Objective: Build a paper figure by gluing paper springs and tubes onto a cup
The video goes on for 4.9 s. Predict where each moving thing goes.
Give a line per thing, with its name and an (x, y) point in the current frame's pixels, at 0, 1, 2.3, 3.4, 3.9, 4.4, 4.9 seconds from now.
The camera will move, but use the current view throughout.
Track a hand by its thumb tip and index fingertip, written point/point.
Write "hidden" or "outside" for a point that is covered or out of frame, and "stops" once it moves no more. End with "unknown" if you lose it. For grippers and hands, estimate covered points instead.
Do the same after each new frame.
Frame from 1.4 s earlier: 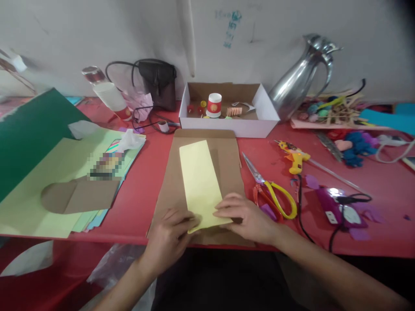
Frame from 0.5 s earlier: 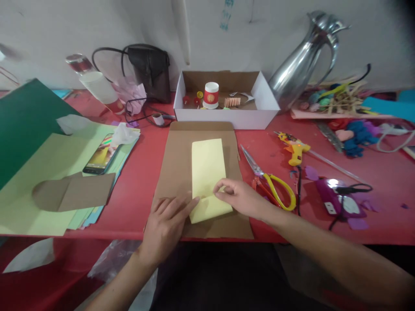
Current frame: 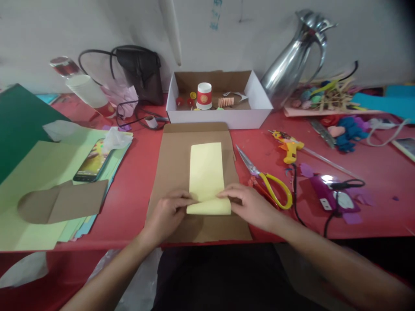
yellow paper strip: (207, 180) (207, 179) (206, 182) (203, 175) (203, 179) (202, 179) (200, 173)
left hand: (184, 204)/(200, 203) (185, 200)/(188, 204) (185, 200)/(191, 201) (192, 195)/(197, 185) (194, 207)/(196, 186) (193, 197)/(192, 188) (192, 183)/(190, 179)
right hand: (229, 204)/(216, 200) (232, 199)/(225, 200) (224, 210)/(215, 197) (217, 192)/(206, 186) (217, 199)/(207, 187) (216, 199)/(208, 186) (212, 188)/(205, 173)

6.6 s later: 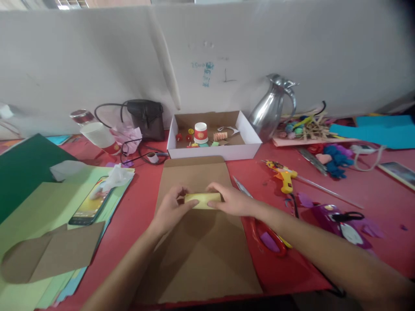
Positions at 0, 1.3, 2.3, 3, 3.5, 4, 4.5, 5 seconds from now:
yellow paper strip: (203, 200) (194, 118) (198, 214) (190, 227) (177, 221) (186, 227) (205, 216) (221, 211)
scissors with red and yellow handles: (265, 227) (265, 227) (265, 227) (265, 227) (265, 227) (264, 228) (311, 285) outside
left hand: (197, 200)/(191, 196) (178, 186)/(182, 183) (180, 211)/(187, 205) (173, 212)/(170, 210) (144, 249)/(116, 229) (154, 251)/(161, 232) (218, 251)/(215, 237) (242, 243)/(235, 229)
right hand: (209, 204)/(205, 192) (200, 122)/(195, 118) (211, 220)/(200, 193) (215, 274)/(197, 235) (240, 199)/(219, 189) (268, 232)/(257, 213) (291, 273)/(282, 242) outside

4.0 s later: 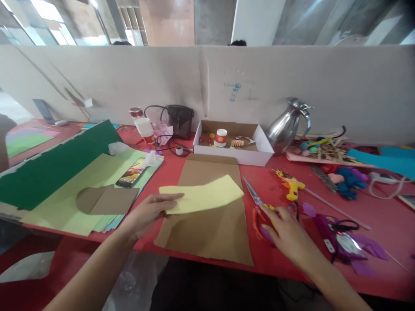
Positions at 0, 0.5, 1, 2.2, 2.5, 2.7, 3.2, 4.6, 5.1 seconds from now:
yellow paper strip: (202, 196) (216, 194) (229, 194) (225, 193) (221, 193) (220, 193) (218, 195) (213, 197) (212, 197)
scissors with red and yellow handles: (263, 210) (283, 229) (294, 297) (280, 284) (275, 281) (275, 277) (269, 272) (263, 267) (264, 267)
left hand: (180, 202)/(183, 197) (222, 220)/(221, 211) (242, 220)/(239, 211) (245, 224)/(234, 210) (242, 224)/(230, 210) (244, 225)/(228, 210) (216, 221)/(214, 211) (228, 226)/(222, 211) (224, 226)/(217, 207)
right hand: (267, 223)/(260, 208) (278, 242)/(275, 225) outside/(283, 292) (311, 292)/outside (299, 286)/outside (305, 281)/outside (295, 270)/(265, 279) (282, 260)/(252, 266) (286, 259)/(260, 284)

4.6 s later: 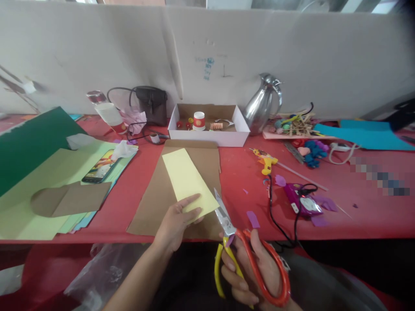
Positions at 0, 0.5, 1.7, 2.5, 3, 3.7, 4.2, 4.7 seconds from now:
yellow paper strip: (189, 182) (188, 182) (190, 187) (188, 190) (193, 196) (193, 204) (196, 203) (197, 208)
left hand: (203, 208)/(199, 195) (200, 208)/(194, 191) (201, 214)/(191, 192) (198, 219)/(188, 196) (199, 227)/(192, 202) (196, 242)/(191, 210) (192, 203)/(194, 194) (195, 211)/(189, 190)
right hand: (252, 229)/(225, 239) (255, 227)/(231, 253) (253, 224)/(226, 244) (248, 225)/(231, 260) (248, 224)/(231, 261) (243, 223)/(229, 264) (246, 220)/(224, 239) (247, 223)/(229, 256)

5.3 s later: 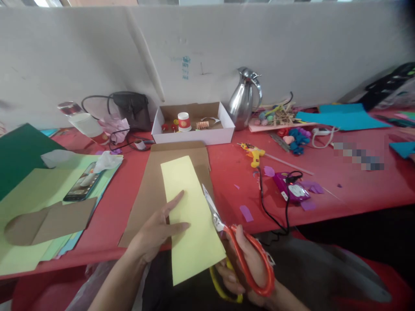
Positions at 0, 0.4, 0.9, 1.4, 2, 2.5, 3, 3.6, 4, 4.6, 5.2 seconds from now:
yellow paper strip: (190, 216) (192, 218) (196, 218) (196, 222) (197, 230) (194, 236) (179, 192) (172, 187) (176, 190) (189, 190) (183, 185)
scissors with red and yellow handles: (225, 232) (227, 232) (229, 227) (228, 223) (229, 216) (231, 205) (233, 174) (232, 170) stops
left hand: (191, 221)/(183, 193) (189, 225)/(183, 194) (192, 224)/(188, 193) (192, 228)/(189, 195) (192, 237)/(190, 200) (185, 256)/(189, 211) (177, 196)/(171, 174) (173, 184)/(163, 173) (163, 178)/(155, 168) (115, 175)/(110, 165) (178, 218)/(182, 222)
right hand: (239, 222)/(223, 258) (240, 224)/(224, 260) (243, 222)/(224, 251) (237, 214)/(226, 245) (240, 206)/(226, 231) (242, 194)/(227, 216) (229, 175)/(232, 171) (191, 213)/(187, 213) (185, 205)/(195, 215) (185, 226)/(188, 230) (201, 216)/(200, 219)

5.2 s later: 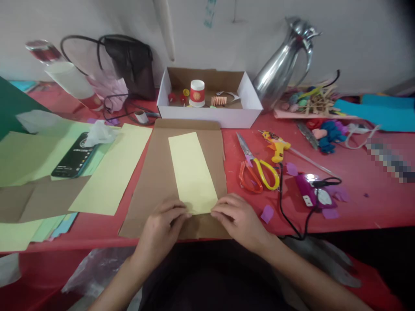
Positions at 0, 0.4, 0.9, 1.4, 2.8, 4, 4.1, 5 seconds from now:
yellow paper strip: (193, 174) (200, 173) (201, 177) (201, 174) stops
left hand: (187, 212)/(190, 215) (182, 206)/(187, 193) (178, 201)/(192, 198) (181, 201)/(189, 200) (195, 202)/(200, 189) (190, 197)/(191, 189) (191, 197)/(191, 193) (192, 196)/(193, 192)
right hand: (214, 213)/(211, 216) (209, 199)/(208, 200) (222, 196)/(212, 196) (226, 200)/(217, 201) (219, 204)/(212, 195) (215, 200)/(209, 193) (215, 200)/(210, 193) (212, 207)/(209, 194)

